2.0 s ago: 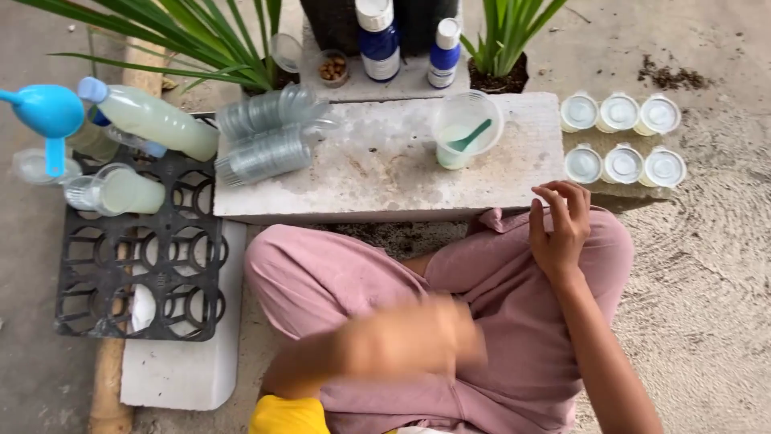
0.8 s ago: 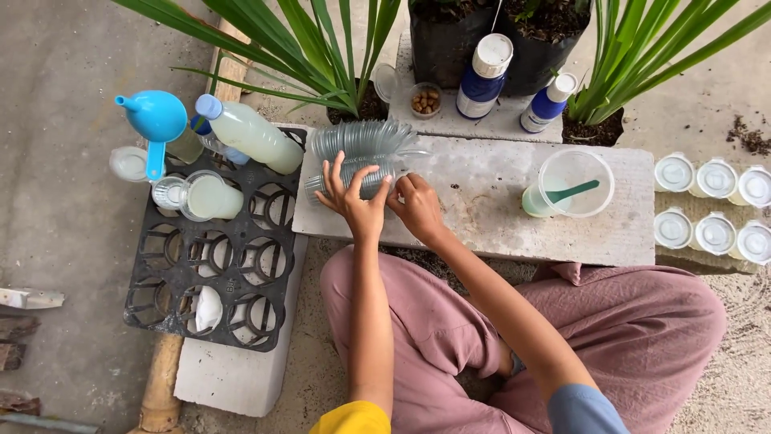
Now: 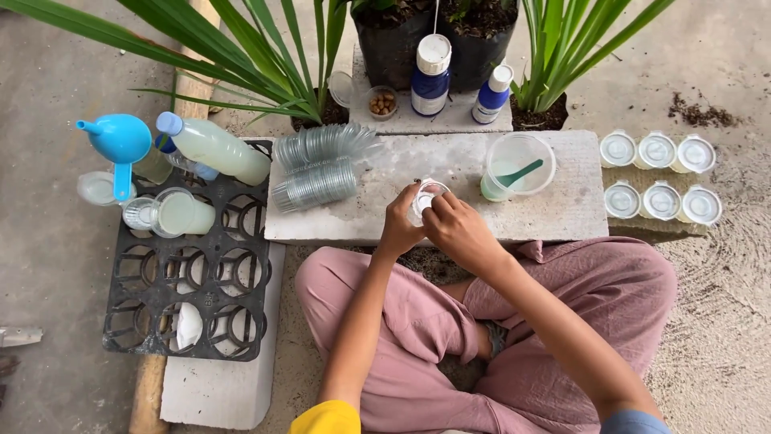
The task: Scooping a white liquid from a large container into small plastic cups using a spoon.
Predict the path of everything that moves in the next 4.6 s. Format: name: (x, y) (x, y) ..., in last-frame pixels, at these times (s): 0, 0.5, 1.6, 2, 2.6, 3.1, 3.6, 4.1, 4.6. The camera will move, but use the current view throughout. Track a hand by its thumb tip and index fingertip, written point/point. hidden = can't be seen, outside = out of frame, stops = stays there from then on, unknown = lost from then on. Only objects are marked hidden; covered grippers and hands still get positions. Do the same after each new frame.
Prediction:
small clear plastic cup with hinged lid: (426, 203) (426, 163) (445, 171) stops
green plastic spoon: (519, 174) (514, 172) (518, 149) (526, 142) (495, 143) (476, 149) (504, 148) (519, 145) (495, 147)
left hand: (443, 217)/(432, 187) (452, 171)/(425, 143) (462, 185)/(441, 154) (462, 187)/(441, 154) stops
right hand: (429, 214)/(434, 218) (538, 160)/(537, 150) (555, 143)/(548, 141) (574, 135)/(566, 134) (540, 147)/(535, 145) (520, 173)/(507, 174) (526, 153)/(523, 145) (570, 141)/(563, 136) (542, 153)/(538, 151)

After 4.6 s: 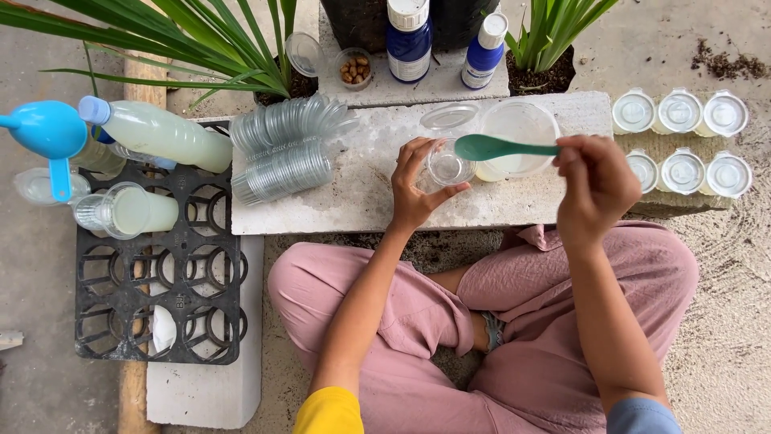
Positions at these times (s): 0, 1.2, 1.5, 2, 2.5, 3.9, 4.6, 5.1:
green plastic spoon: (508, 148) (532, 139) (544, 137) (485, 159) (549, 141) (500, 159) (539, 139) (528, 141)
right hand: (567, 142)/(562, 140) (588, 120)/(585, 114) (615, 124)/(612, 115) (541, 188)/(520, 188) (604, 144)/(600, 142) (553, 163)/(548, 162) (589, 127)/(585, 124) (578, 124)/(571, 122)

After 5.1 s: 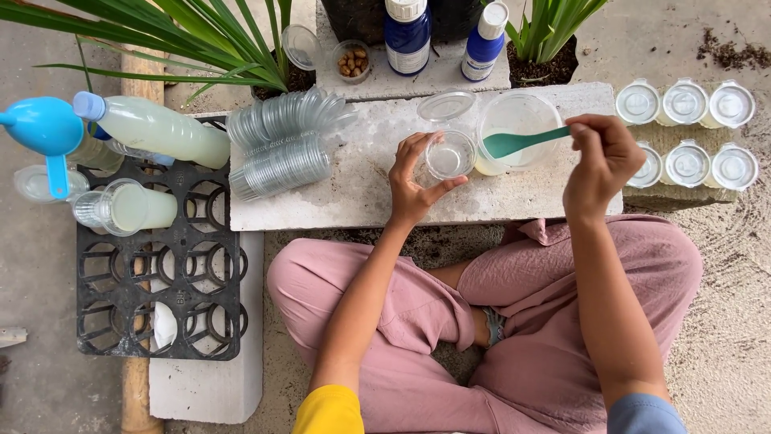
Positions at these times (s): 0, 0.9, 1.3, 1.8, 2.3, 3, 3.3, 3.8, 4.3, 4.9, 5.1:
green plastic spoon: (528, 140) (480, 157) (544, 134) (515, 145) (543, 136) (484, 164) (517, 153) (512, 147) (533, 139) (493, 162) (488, 164)
right hand: (578, 123)/(570, 121) (525, 181)/(509, 186) (609, 129)/(602, 129) (551, 128)/(539, 129) (609, 123)/(607, 116) (525, 179)/(514, 184) (577, 154)/(573, 155) (541, 133)/(530, 135) (590, 123)/(586, 117) (539, 172)/(536, 176) (531, 188)/(531, 187)

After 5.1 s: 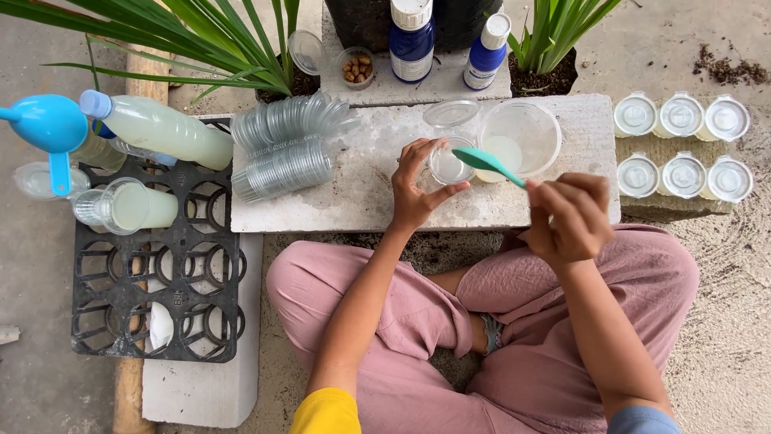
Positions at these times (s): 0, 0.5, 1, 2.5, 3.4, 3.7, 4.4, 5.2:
green plastic spoon: (492, 164) (525, 138) (527, 146) (482, 166) (520, 149) (541, 143) (527, 150) (546, 141)
right hand: (535, 188)/(535, 188) (557, 133)/(541, 130) (575, 128)/(567, 126) (524, 196)/(511, 196) (549, 132)/(543, 134) (601, 130)/(595, 122) (590, 144)/(591, 139) (602, 143)/(600, 145)

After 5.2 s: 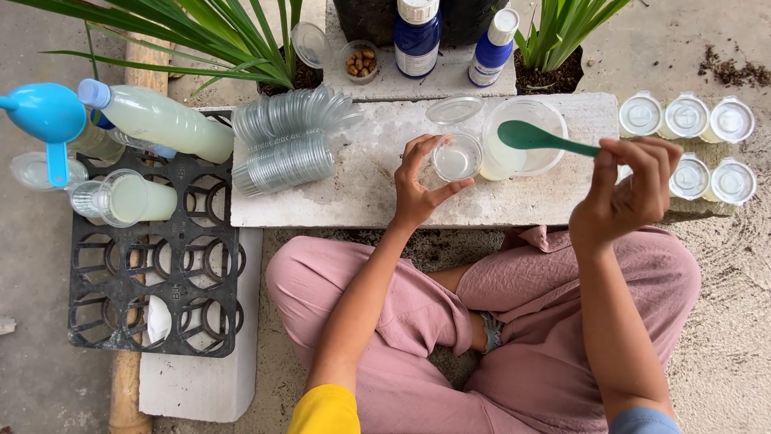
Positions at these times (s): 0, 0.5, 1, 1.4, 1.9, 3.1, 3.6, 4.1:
green plastic spoon: (549, 141) (525, 148) (547, 142) (518, 151) (505, 158) (546, 139) (492, 161) (555, 141)
right hand: (605, 143)/(603, 145) (558, 133)/(554, 130) (615, 131)/(614, 121) (578, 150)/(576, 148) (552, 187)/(552, 182) (612, 130)/(608, 122) (538, 175)/(531, 177) (627, 152)/(618, 147)

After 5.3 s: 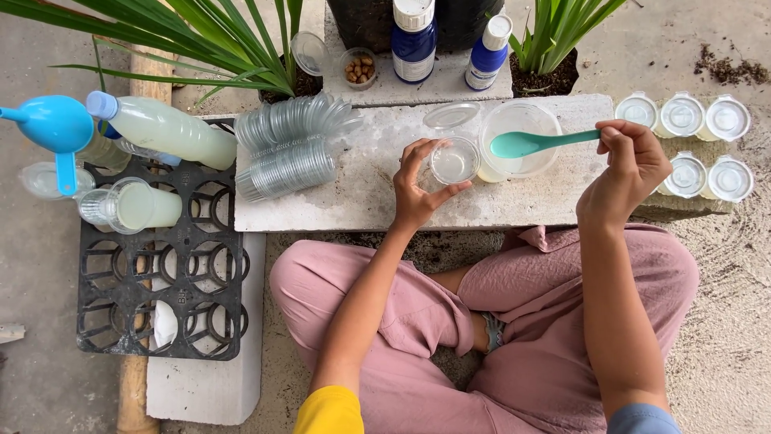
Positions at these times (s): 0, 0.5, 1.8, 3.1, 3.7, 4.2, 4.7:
green plastic spoon: (545, 142) (526, 152) (515, 150) (487, 167) (555, 142) (511, 155) (538, 143)
right hand: (608, 132)/(606, 124) (590, 145)/(589, 143) (536, 131)/(531, 137) (532, 186)/(524, 187) (621, 140)/(617, 138) (536, 138)/(526, 143) (600, 132)/(598, 126)

